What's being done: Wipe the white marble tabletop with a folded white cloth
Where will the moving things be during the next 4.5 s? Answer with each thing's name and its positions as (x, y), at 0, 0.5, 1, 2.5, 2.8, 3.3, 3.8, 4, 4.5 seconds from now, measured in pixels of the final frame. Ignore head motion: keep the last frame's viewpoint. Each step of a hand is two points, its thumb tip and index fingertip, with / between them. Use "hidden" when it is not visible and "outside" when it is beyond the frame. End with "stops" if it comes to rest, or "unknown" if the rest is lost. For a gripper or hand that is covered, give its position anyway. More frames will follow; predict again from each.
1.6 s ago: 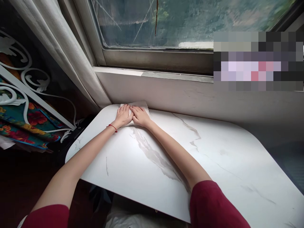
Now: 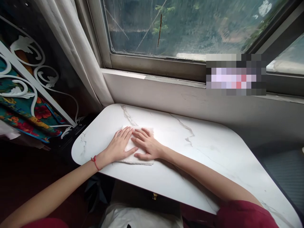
folded white cloth: (135, 146) (129, 160) (128, 158) (158, 118) (159, 119) (163, 134) (173, 169) (175, 170) (180, 136)
left hand: (136, 148)/(133, 130) (126, 156)/(130, 137) (135, 165)/(133, 136) (163, 120)/(160, 110) (163, 123)/(161, 111) (168, 141)/(169, 124) (183, 183)/(184, 154) (186, 183)/(185, 154) (187, 143)/(185, 127)
right hand: (134, 156)/(131, 141) (124, 178)/(121, 150) (126, 185)/(122, 145) (154, 124)/(155, 113) (154, 127)/(155, 115) (158, 144)/(161, 128) (168, 189)/(172, 155) (171, 189)/(173, 155) (176, 146)/(176, 131)

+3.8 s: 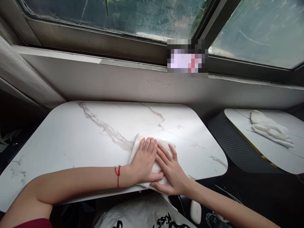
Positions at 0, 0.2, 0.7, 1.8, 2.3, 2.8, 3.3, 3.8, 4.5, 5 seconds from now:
folded white cloth: (152, 162) (154, 162) (153, 127) (157, 111) (169, 126) (191, 151) (187, 140) (181, 115) (183, 110) (195, 124)
left hand: (162, 171)/(159, 143) (164, 170)/(160, 142) (159, 131)/(156, 116) (163, 113)/(158, 105) (175, 130)/(171, 117) (194, 162)/(197, 139) (192, 145)/(189, 126) (187, 118)/(181, 107) (188, 112)/(183, 104) (202, 129)/(196, 115)
right hand: (151, 184)/(149, 150) (154, 182)/(150, 149) (151, 137)/(149, 122) (156, 118)/(154, 107) (168, 135)/(166, 120) (188, 162)/(192, 142) (188, 147)/(184, 130) (184, 121)/(178, 112) (188, 115)/(181, 107) (200, 132)/(195, 119)

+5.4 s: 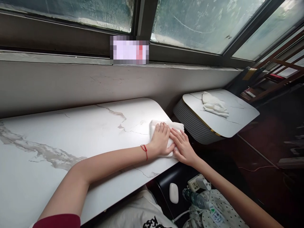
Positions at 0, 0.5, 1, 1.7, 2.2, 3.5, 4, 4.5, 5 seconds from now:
folded white cloth: (167, 139) (155, 136) (132, 115) (125, 113) (134, 147) (87, 122) (87, 122) (77, 168) (49, 209)
left hand: (175, 145)/(168, 127) (161, 140)/(156, 124) (137, 117)/(132, 106) (128, 114)/(124, 105) (135, 152)/(134, 133) (88, 123)/(83, 111) (86, 123)/(80, 112) (76, 177)/(70, 154) (50, 219)/(35, 189)
right hand: (173, 149)/(167, 132) (160, 145)/(153, 129) (136, 121)/(131, 110) (128, 117)/(124, 109) (134, 159)/(130, 143) (88, 129)/(81, 118) (86, 130)/(79, 118) (77, 190)/(65, 166) outside/(32, 207)

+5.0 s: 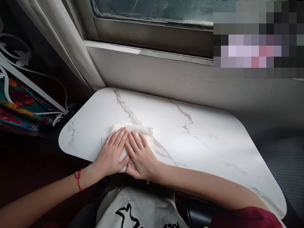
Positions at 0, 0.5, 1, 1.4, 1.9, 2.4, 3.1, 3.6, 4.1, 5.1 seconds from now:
folded white cloth: (130, 148) (130, 116) (127, 101) (122, 99) (110, 98) (95, 115) (82, 133) (111, 108) (125, 98) (120, 143)
left hand: (128, 153)/(130, 131) (128, 119)/(127, 105) (126, 103)/(124, 94) (119, 100)/(117, 92) (109, 99)/(107, 94) (91, 118)/(91, 107) (76, 141)/(75, 125) (105, 109)/(106, 101) (122, 99)/(121, 91) (117, 151)/(118, 132)
right hand: (125, 165)/(123, 140) (125, 125)/(124, 110) (123, 107)/(124, 96) (117, 105)/(117, 93) (106, 104)/(106, 94) (88, 124)/(90, 108) (75, 149)/(76, 127) (105, 116)/(106, 100) (119, 103)/(122, 92) (113, 161)/(115, 136)

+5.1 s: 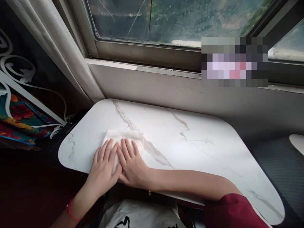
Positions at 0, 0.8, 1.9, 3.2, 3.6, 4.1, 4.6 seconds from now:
folded white cloth: (121, 153) (129, 136) (152, 114) (171, 165) (180, 144) (182, 118) (183, 119)
left hand: (118, 162)/(119, 143) (127, 142)/(125, 129) (151, 117)/(149, 109) (176, 172)/(171, 151) (183, 150)/(180, 133) (181, 119)/(181, 112) (180, 115)/(180, 109)
right hand: (115, 173)/(116, 146) (124, 152)/(125, 133) (148, 123)/(149, 110) (173, 180)/(172, 156) (179, 157)/(177, 139) (181, 124)/(180, 113) (187, 121)/(182, 118)

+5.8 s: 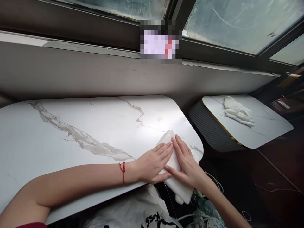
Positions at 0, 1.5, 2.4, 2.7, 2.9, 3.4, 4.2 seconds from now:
folded white cloth: (175, 166) (165, 107) (182, 134) (183, 149) (174, 151) (154, 136) (141, 125)
left hand: (172, 173)/(173, 150) (163, 109)/(164, 101) (180, 138)/(181, 125) (179, 154)/(182, 138) (170, 156)/(175, 140) (149, 141)/(153, 127) (131, 122)/(124, 122)
right hand: (166, 164)/(173, 138) (162, 105)/(163, 97) (180, 132)/(182, 120) (180, 146)/(184, 131) (172, 147)/(176, 132) (149, 133)/(153, 120) (145, 125)/(146, 117)

